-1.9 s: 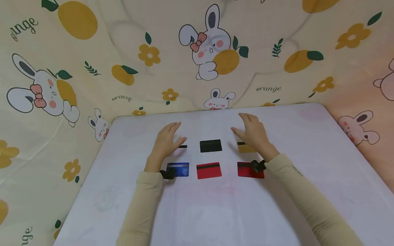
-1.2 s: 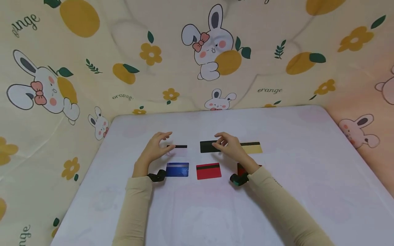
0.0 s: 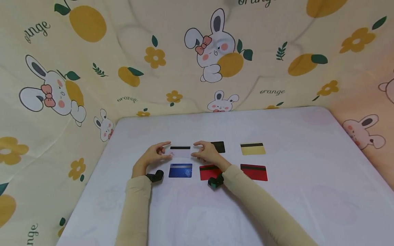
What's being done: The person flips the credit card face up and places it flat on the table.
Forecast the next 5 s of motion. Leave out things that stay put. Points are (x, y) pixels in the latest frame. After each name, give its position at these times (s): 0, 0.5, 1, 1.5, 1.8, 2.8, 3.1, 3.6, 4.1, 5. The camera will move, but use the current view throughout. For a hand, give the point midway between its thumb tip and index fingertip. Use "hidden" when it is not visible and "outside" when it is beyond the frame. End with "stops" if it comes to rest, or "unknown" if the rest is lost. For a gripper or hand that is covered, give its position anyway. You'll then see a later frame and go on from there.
left hand: (175, 150) (175, 150) (176, 151) (176, 152) (176, 152) (177, 150) (177, 150) (178, 151) (181, 153) (187, 148)

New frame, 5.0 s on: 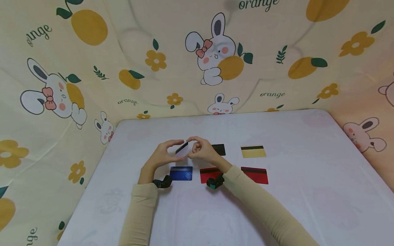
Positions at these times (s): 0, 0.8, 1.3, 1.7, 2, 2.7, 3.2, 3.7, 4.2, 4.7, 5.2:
left hand: (187, 151) (189, 150) (187, 147) (185, 145) (185, 144) (186, 144) (185, 144) (186, 143) (183, 142) (181, 143) (178, 145)

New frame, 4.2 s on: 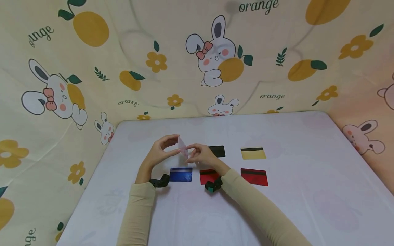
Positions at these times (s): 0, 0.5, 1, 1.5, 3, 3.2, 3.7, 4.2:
left hand: (183, 143) (181, 144) (178, 146) (176, 148) (177, 151) (177, 151) (179, 152) (181, 152)
right hand: (190, 155) (194, 154) (195, 152) (196, 152) stops

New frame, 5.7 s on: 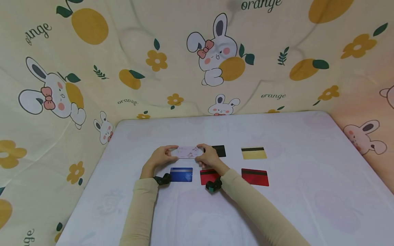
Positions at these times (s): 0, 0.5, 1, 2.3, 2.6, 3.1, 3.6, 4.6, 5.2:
left hand: (182, 153) (182, 153) (181, 154) (177, 170) stops
right hand: (199, 153) (200, 153) (198, 156) (195, 172) stops

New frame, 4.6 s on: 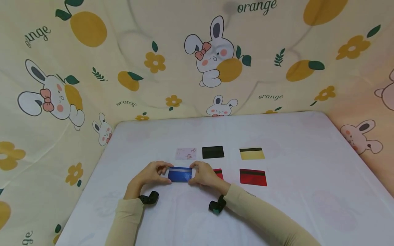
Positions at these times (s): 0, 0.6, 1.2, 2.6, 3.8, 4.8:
blue credit card: (180, 174) (180, 172) (181, 171) (183, 169) stops
left hand: (176, 175) (176, 172) (177, 172) (180, 173) (191, 169) (190, 166)

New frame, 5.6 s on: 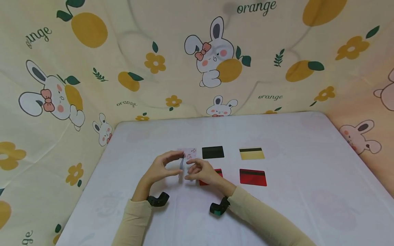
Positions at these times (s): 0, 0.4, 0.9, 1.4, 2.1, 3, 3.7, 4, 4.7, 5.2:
left hand: (186, 162) (186, 160) (185, 158) (183, 156) (181, 157) (177, 161) (176, 163) (176, 165) (176, 167) (176, 170)

